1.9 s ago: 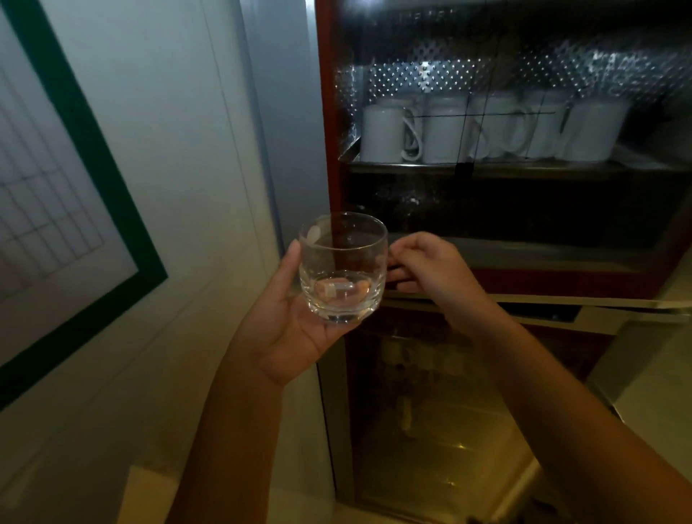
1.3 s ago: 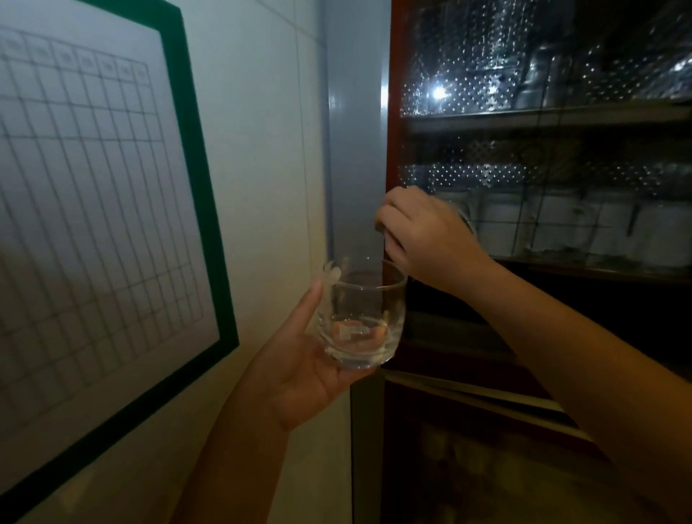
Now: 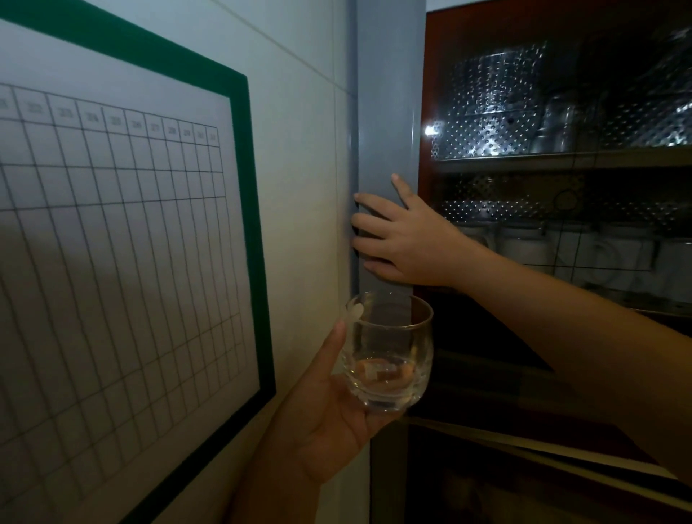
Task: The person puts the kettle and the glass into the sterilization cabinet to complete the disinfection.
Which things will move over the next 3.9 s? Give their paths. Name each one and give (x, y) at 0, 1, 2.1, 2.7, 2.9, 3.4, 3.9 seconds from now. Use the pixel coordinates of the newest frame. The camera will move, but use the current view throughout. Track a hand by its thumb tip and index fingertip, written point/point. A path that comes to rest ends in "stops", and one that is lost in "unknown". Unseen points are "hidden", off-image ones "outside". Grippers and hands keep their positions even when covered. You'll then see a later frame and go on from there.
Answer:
clear drinking glass with white sticker: (388, 350) (381, 469) hidden outside outside outside outside
red-trimmed glass sterilization cabinet door: (541, 211) (634, 225) hidden hidden hidden hidden hidden
left hand: (352, 325)/(408, 351) (314, 425)/(417, 446) unknown
right hand: (368, 254)/(368, 239) (369, 295)/(357, 264) (384, 432)/(380, 357) outside/(467, 430) outside/(480, 481) unknown

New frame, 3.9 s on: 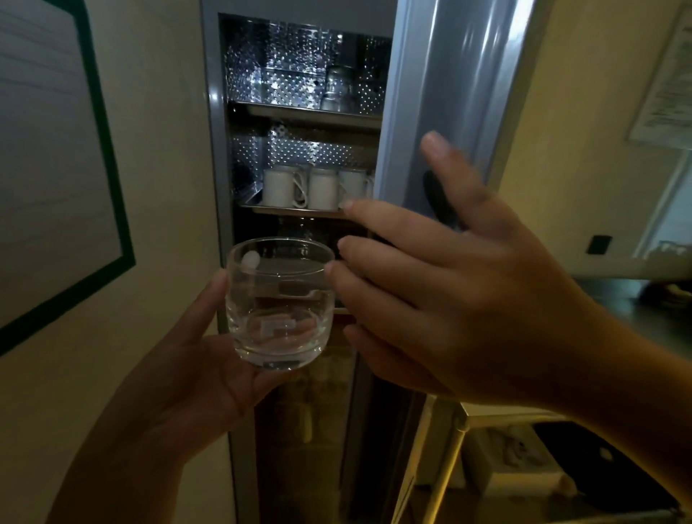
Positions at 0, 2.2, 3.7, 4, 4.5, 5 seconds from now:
clear drinking glass with white sticker: (280, 303) (416, 325) (340, 251) (354, 245) (343, 250) (344, 245)
red-trimmed glass sterilization cabinet door: (460, 162) (467, 177) stops
left hand: (230, 275)/(292, 303) (380, 286)/(412, 332) (315, 225)/(354, 257) (303, 230)/(346, 273) (320, 258)/(349, 268) (314, 253)/(353, 261)
right hand: (346, 276)/(361, 258) (466, 339)/(476, 273) (334, 267)/(351, 214) (340, 269)/(357, 204) (334, 279)/(334, 207) (356, 256)/(357, 223)

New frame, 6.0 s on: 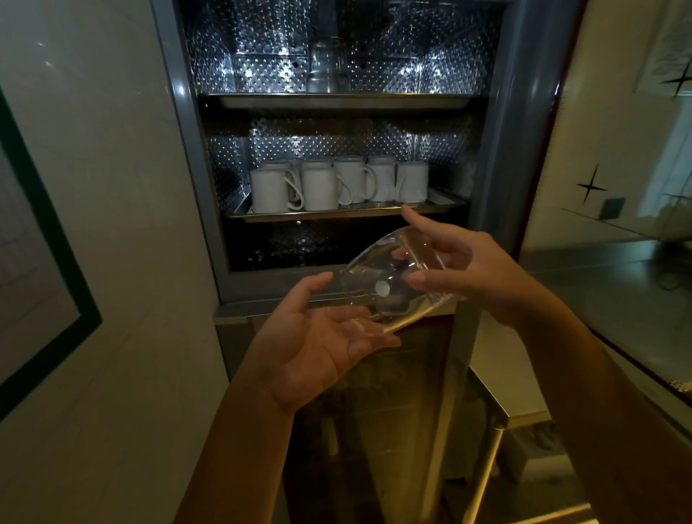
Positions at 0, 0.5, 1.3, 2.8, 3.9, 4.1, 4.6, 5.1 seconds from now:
clear drinking glass with white sticker: (394, 281) (369, 284) (363, 280) (374, 224) (391, 138) (395, 120) (412, 85) (428, 54)
left hand: (342, 271)/(383, 295) (335, 270)/(389, 288) (328, 263)/(382, 280) (347, 206)/(397, 229) (368, 117)/(407, 140) (376, 102)/(414, 127) (394, 71)/(432, 102) (400, 69)/(432, 106)
right hand: (414, 281)/(402, 199) (363, 284)/(357, 209) (352, 278)/(347, 203) (376, 237)/(377, 204) (393, 138)/(387, 119) (392, 121)/(392, 104) (406, 86)/(412, 74) (418, 52)/(429, 45)

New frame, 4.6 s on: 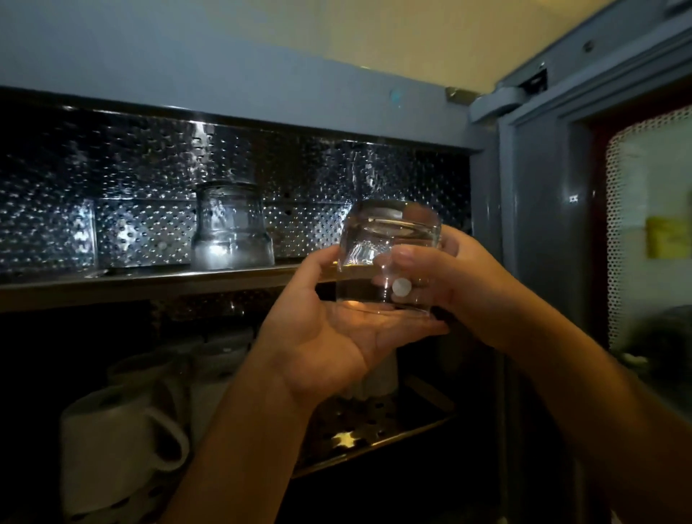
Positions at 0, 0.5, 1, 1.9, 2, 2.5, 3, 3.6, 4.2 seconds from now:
clear drinking glass with white sticker: (388, 257) (404, 209) (402, 214) (389, 232) stops
left hand: (356, 237)/(423, 279) (359, 230)/(411, 277) (358, 234)/(413, 270) (361, 242)/(413, 271) (359, 243)/(412, 271) (356, 252)/(408, 276) (349, 328)/(370, 309) (332, 441)/(304, 379) outside
right hand: (387, 264)/(379, 236) (397, 209)/(395, 195) (384, 207)/(406, 187) (367, 233)/(398, 208) (363, 235)/(399, 206) (369, 238)/(408, 199) (382, 302)/(398, 258) (323, 461)/(324, 406) outside/(305, 494)

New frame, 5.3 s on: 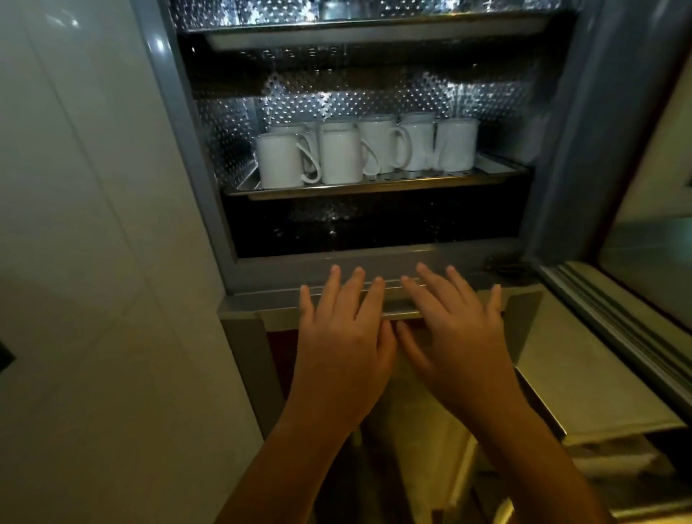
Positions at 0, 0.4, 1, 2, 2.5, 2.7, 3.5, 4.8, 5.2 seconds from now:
red-trimmed glass sterilization cabinet door: (651, 173) (651, 173) (651, 173) (651, 173) (651, 173) (651, 173) outside outside outside
left hand: (384, 319)/(373, 287) (443, 375)/(426, 328) (515, 493)/(480, 406) outside unknown
right hand: (391, 321)/(406, 282) (450, 379)/(467, 322) (514, 468)/(538, 396) outside unknown

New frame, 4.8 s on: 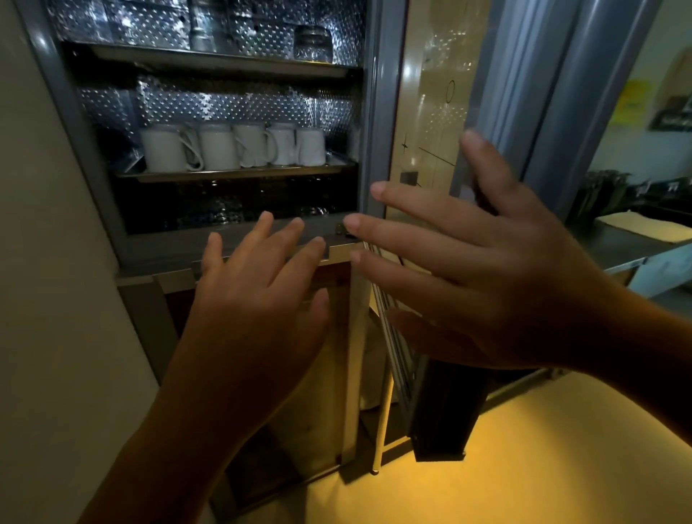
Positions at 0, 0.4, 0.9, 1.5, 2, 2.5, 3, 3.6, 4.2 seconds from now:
red-trimmed glass sterilization cabinet door: (476, 167) (448, 170) (343, 161) (267, 153) (246, 137) (240, 133) (227, 137) (235, 131) (246, 137)
left hand: (319, 288)/(311, 245) (288, 293)/(278, 250) (201, 298)/(190, 255) (119, 311)/(103, 272) (98, 315)/(80, 277) (136, 303)/(121, 269) (162, 285)/(151, 259) (201, 260)/(194, 246) (206, 257)/(198, 232)
right hand: (379, 280)/(367, 233) (348, 290)/(337, 241) (242, 299)/(232, 259) (201, 306)/(154, 278) (189, 310)/(136, 280) (198, 301)/(176, 263) (205, 288)/(191, 249) (229, 269)/(219, 238) (228, 260)/(219, 228)

